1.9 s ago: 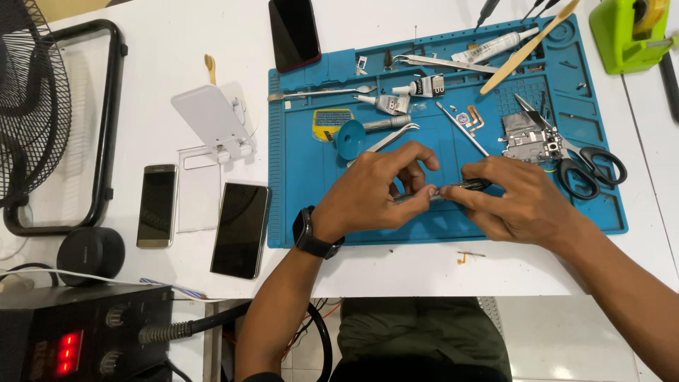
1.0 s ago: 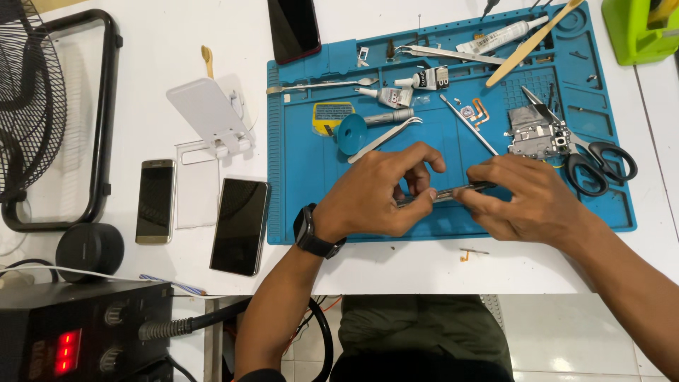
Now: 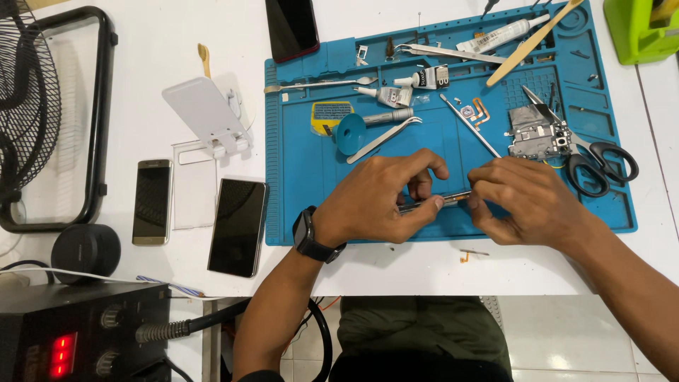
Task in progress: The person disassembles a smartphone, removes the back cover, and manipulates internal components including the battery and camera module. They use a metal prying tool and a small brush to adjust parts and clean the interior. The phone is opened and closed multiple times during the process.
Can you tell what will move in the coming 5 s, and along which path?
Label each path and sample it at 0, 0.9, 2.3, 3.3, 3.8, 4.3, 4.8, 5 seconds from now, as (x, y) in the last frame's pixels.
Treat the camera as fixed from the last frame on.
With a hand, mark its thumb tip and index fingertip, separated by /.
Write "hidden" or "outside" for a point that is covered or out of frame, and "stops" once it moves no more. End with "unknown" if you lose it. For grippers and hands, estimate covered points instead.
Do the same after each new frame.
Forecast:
opened black smartphone: (446, 199) (452, 198) (451, 199) (450, 194) (446, 194) (444, 187) (441, 184) (438, 180)
left hand: (439, 205)/(444, 181) (441, 206)/(444, 182) (430, 199)/(445, 186) (439, 195)/(445, 179) (423, 191)/(443, 193) (418, 196)/(436, 182) (425, 204)/(429, 163) (422, 191)/(425, 168)
right hand: (469, 194)/(478, 194) (470, 196)/(478, 198) (471, 201)/(476, 200) (473, 188)/(473, 192) (466, 193)/(464, 178) (468, 187)/(473, 165) (475, 184)/(474, 155) (472, 179)/(481, 132)

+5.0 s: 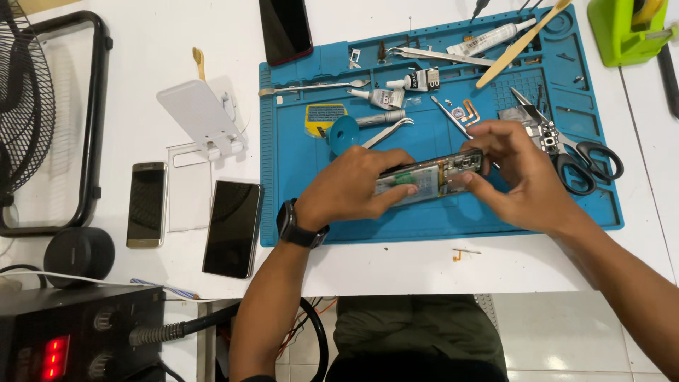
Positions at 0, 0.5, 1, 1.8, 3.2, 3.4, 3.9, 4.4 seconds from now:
opened black smartphone: (429, 179) (450, 182) (451, 165) (460, 163) (389, 164) (390, 165) (390, 162) (396, 161)
thin metal prying tool: (456, 122) (456, 122) (456, 122) (456, 122) (469, 135) (475, 133) (491, 98) (481, 125)
left hand: (413, 190)/(416, 168) (443, 196)/(443, 173) (440, 177)/(435, 158) (444, 180)/(444, 155) (387, 132)/(400, 130) (391, 133)/(401, 133) (397, 135)/(401, 118) (405, 132)/(395, 124)
right hand: (462, 179)/(470, 133) (477, 160)/(475, 162) (489, 158)/(473, 154) (484, 155)/(483, 132) (482, 166)/(496, 164) (484, 169)/(495, 163) (459, 140)/(474, 116) (449, 145)/(464, 124)

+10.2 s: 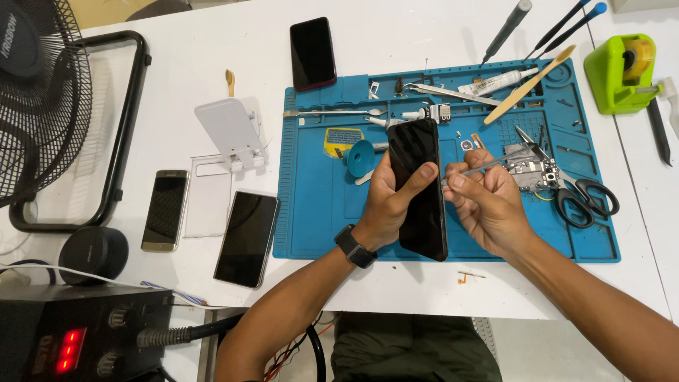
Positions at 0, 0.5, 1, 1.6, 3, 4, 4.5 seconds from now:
opened black smartphone: (419, 190) (419, 189) (426, 198) (429, 202) (431, 206) (425, 202) (405, 190)
thin metal prying tool: (496, 162) (497, 162) (514, 157) (516, 159) (516, 160) (515, 164) (521, 117)
left hand: (434, 166)/(425, 151) (433, 166)/(424, 149) (433, 165)/(430, 156) (442, 173)/(439, 157) (442, 179)/(441, 157) (434, 171)/(434, 169) (407, 168)/(430, 157)
right hand: (455, 178)/(473, 167) (456, 179)/(472, 167) (475, 169)/(493, 154) (474, 170)/(494, 157) (472, 173)/(492, 160) (475, 174)/(495, 161) (511, 141)/(515, 137)

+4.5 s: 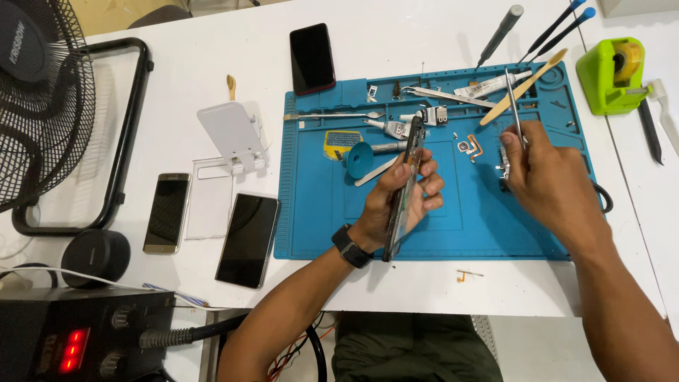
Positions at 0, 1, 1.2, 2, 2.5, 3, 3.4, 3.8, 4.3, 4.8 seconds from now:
opened black smartphone: (404, 189) (443, 185) (447, 182) (445, 208) (450, 198) (442, 160) (445, 156) (427, 178) (421, 196) (420, 201)
left hand: (405, 168)/(428, 157) (442, 172)/(453, 146) (418, 158)/(466, 166) (445, 203)/(461, 203) (442, 186)/(457, 186) (425, 159)/(439, 141) (429, 163)/(439, 140) (410, 170)/(416, 150) (428, 233)/(423, 158) (423, 233)/(426, 160)
right hand: (506, 141)/(510, 137) (465, 165)/(473, 116) (462, 160)/(474, 120) (456, 180)/(456, 180) (457, 170)/(459, 159) (451, 174)/(446, 157) (456, 166)/(453, 149) (566, 109)/(570, 103) (522, 166)/(527, 143) (538, 130)/(533, 123)

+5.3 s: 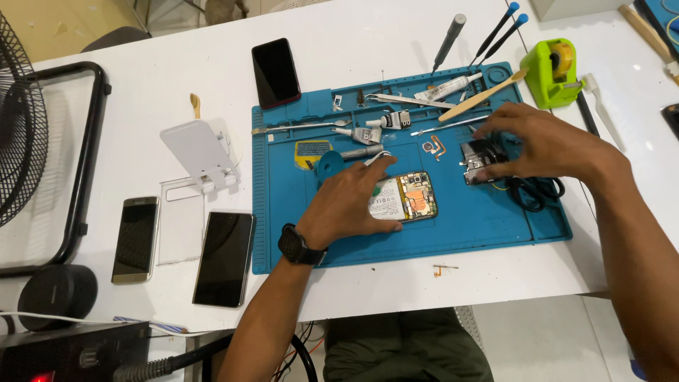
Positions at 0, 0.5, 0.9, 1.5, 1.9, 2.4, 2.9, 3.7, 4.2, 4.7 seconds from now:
orange flex cable with round sensor: (434, 146) (434, 146) (434, 146) (403, 163) (395, 170) (399, 180) (411, 185) (411, 189) (410, 197) (414, 191)
left hand: (398, 230)/(393, 162) (399, 233)/(392, 163) (401, 234)/(392, 163) (389, 169)/(388, 157) (393, 182)/(402, 169) (400, 188)/(406, 181) (398, 191)/(401, 184) (393, 190)/(401, 186) (400, 196)/(407, 192) (404, 190)/(406, 178)
right hand: (483, 181)/(473, 140) (481, 192)/(463, 139) (437, 167)/(440, 157) (427, 168)/(428, 155) (419, 177)/(423, 164) (432, 181)/(429, 171) (430, 176)/(422, 180) (426, 183)/(417, 179) (416, 199)/(408, 190) (426, 194)/(421, 196)

